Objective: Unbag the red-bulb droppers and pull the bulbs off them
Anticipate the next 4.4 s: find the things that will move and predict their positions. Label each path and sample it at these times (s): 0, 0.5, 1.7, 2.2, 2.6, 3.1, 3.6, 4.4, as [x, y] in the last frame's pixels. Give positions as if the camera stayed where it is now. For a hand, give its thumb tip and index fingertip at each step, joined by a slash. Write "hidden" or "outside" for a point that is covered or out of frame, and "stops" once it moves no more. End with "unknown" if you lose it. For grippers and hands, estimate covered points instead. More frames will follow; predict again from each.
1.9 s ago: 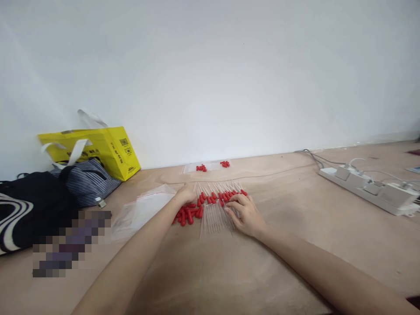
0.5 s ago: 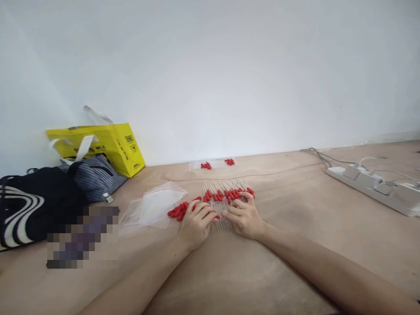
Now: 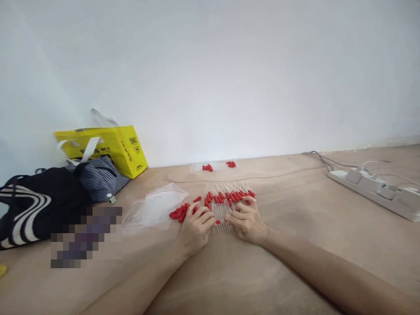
red rubber bulb: [217, 222] [204, 213] hidden hidden hidden hidden hidden hidden
glass dropper: [224, 221] [229, 209] hidden hidden hidden hidden hidden hidden
red rubber bulb: [206, 202] [206, 202] [206, 202] [205, 200] [204, 199] [209, 205] [218, 215] [216, 222]
glass dropper: [205, 192] [205, 192] [205, 192] [205, 190] [204, 188] [219, 201] [225, 215] [223, 222]
left hand: [215, 221]/[216, 225] [201, 212]/[206, 210] [198, 197]/[196, 199] unknown
right hand: [228, 219]/[227, 220] [235, 209]/[229, 207] [224, 222]/[225, 221] [234, 206]/[236, 211] [236, 204]/[237, 210] [232, 211]/[226, 199] [227, 215]/[223, 214] [227, 221]/[225, 221]

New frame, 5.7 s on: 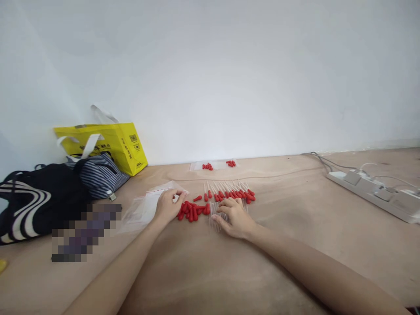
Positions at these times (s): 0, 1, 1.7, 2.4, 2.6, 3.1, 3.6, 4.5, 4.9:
red rubber bulb: [206, 198] hidden [210, 203] [213, 218] [213, 220] [201, 208] [183, 193] hidden hidden
glass dropper: [205, 188] hidden [219, 202] [221, 217] [221, 220] [230, 206] [218, 209] hidden hidden
red rubber bulb: [210, 195] [210, 195] [210, 195] [210, 195] [210, 195] [210, 195] [210, 195] [204, 188] [201, 184]
glass dropper: [209, 186] [209, 186] [209, 186] [209, 186] [209, 186] [209, 186] [209, 186] [209, 185] [202, 177]
left hand: [185, 194]/[185, 196] [206, 193]/[204, 200] [214, 203]/[215, 206] [212, 217]/[212, 221] [210, 220]/[212, 223] [196, 207]/[200, 207] [191, 193]/[187, 195] [213, 192]/[208, 195] [202, 185]/[198, 191]
right hand: [214, 217]/[217, 215] [239, 207]/[238, 210] [224, 209]/[220, 197] [223, 217]/[223, 219] [226, 219]/[225, 221] [232, 206]/[228, 208] [221, 209]/[219, 210] [241, 204]/[241, 206] [239, 243]/[229, 205]

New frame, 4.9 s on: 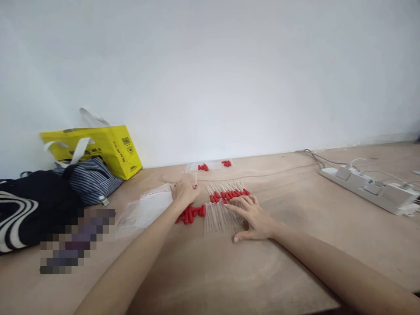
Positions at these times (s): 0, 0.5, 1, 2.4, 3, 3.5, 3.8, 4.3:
red rubber bulb: [196, 186] [193, 207] [207, 215] [196, 212] hidden hidden hidden hidden
glass dropper: [196, 179] [196, 197] [216, 212] [227, 209] [213, 213] hidden hidden hidden
red rubber bulb: hidden hidden hidden [212, 199] [212, 199] [212, 199] [209, 196] [204, 191]
glass dropper: hidden hidden hidden [208, 190] [208, 190] [208, 190] [206, 186] [202, 179]
left hand: [197, 187]/[194, 193] [193, 209]/[192, 214] [207, 216]/[206, 218] [192, 215]/[198, 211] [188, 198]/[185, 200] [206, 191]/[201, 196] [214, 190]/[209, 192] [207, 181]/[205, 184]
right hand: [235, 244]/[225, 206] [232, 226]/[226, 200] [221, 216]/[217, 206] [234, 214]/[227, 209] [218, 214]/[215, 217] [219, 214]/[220, 216] [231, 213]/[232, 217] [232, 210]/[232, 214]

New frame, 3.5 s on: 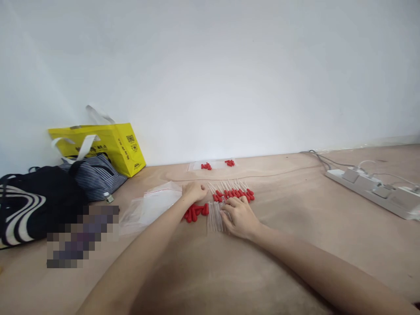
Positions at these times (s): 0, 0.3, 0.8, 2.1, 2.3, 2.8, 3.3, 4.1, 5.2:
red rubber bulb: [215, 198] [212, 195] [208, 190] [212, 223] [212, 223] [202, 219] [194, 194] hidden hidden
glass dropper: [211, 189] [209, 185] [205, 178] [219, 222] [219, 223] [228, 216] [219, 207] hidden hidden
red rubber bulb: hidden hidden hidden [220, 198] [220, 198] [220, 198] hidden hidden [209, 188]
glass dropper: hidden hidden hidden [216, 188] [216, 188] [216, 188] hidden hidden [205, 177]
left hand: [209, 189]/[204, 194] [217, 189]/[211, 191] [210, 179]/[209, 183] [209, 224]/[210, 227] [207, 224]/[210, 227] [200, 221]/[204, 224] [199, 196]/[195, 197] [217, 189]/[212, 192] [212, 177]/[209, 175]
right hand: [222, 213]/[223, 215] [235, 213]/[236, 216] [236, 209]/[236, 213] [222, 221]/[221, 223] [223, 221]/[221, 223] [232, 216]/[230, 219] [222, 207]/[219, 207] [231, 202]/[233, 208] [221, 225]/[222, 203]

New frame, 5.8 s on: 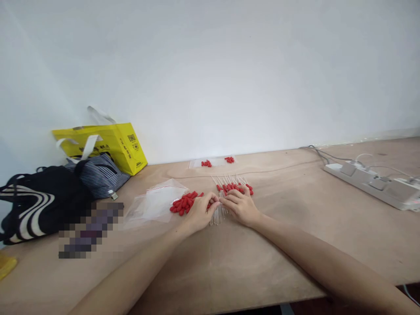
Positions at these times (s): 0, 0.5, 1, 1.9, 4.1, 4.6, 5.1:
red rubber bulb: [212, 201] [220, 196] [215, 207] [213, 219] hidden hidden hidden
glass dropper: [220, 201] [229, 196] [224, 205] [220, 218] hidden hidden hidden
red rubber bulb: hidden hidden hidden hidden hidden [199, 203] [212, 213]
glass dropper: hidden hidden hidden hidden [218, 181] [211, 197] [218, 211]
right hand: [223, 204]/[219, 200] [236, 196]/[233, 197] [230, 204]/[227, 204] [225, 217]/[222, 219] [235, 201]/[233, 202] [224, 207]/[222, 194] [224, 212]/[216, 213]

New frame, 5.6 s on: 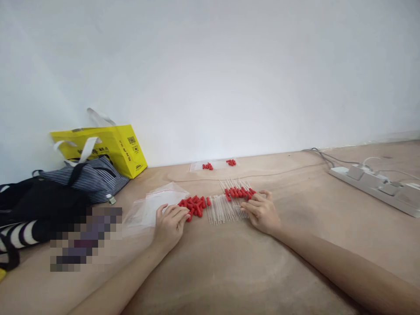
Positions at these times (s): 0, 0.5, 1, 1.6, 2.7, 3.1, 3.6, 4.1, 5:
red rubber bulb: [187, 214] [175, 202] hidden hidden hidden hidden hidden hidden hidden
glass dropper: [240, 207] [226, 202] [220, 207] hidden hidden hidden hidden hidden hidden
red rubber bulb: hidden hidden hidden hidden [209, 207] [213, 214] [212, 221] [213, 222] [180, 195]
glass dropper: hidden hidden hidden hidden [219, 199] [221, 212] [220, 220] [223, 221] [228, 199]
left hand: [192, 214]/[195, 217] [176, 202]/[176, 196] [173, 201]/[174, 203] [184, 206]/[185, 203] [215, 206]/[216, 204] [215, 216]/[217, 210] [210, 220]/[212, 223] [210, 221]/[212, 225] [183, 196]/[179, 192]
right hand: [241, 209]/[239, 212] [235, 206]/[225, 199] [221, 207]/[219, 208] [249, 199]/[250, 194] [232, 209]/[229, 198] [227, 211]/[225, 213] [226, 218]/[224, 219] [227, 218]/[225, 220] [232, 198]/[230, 200]

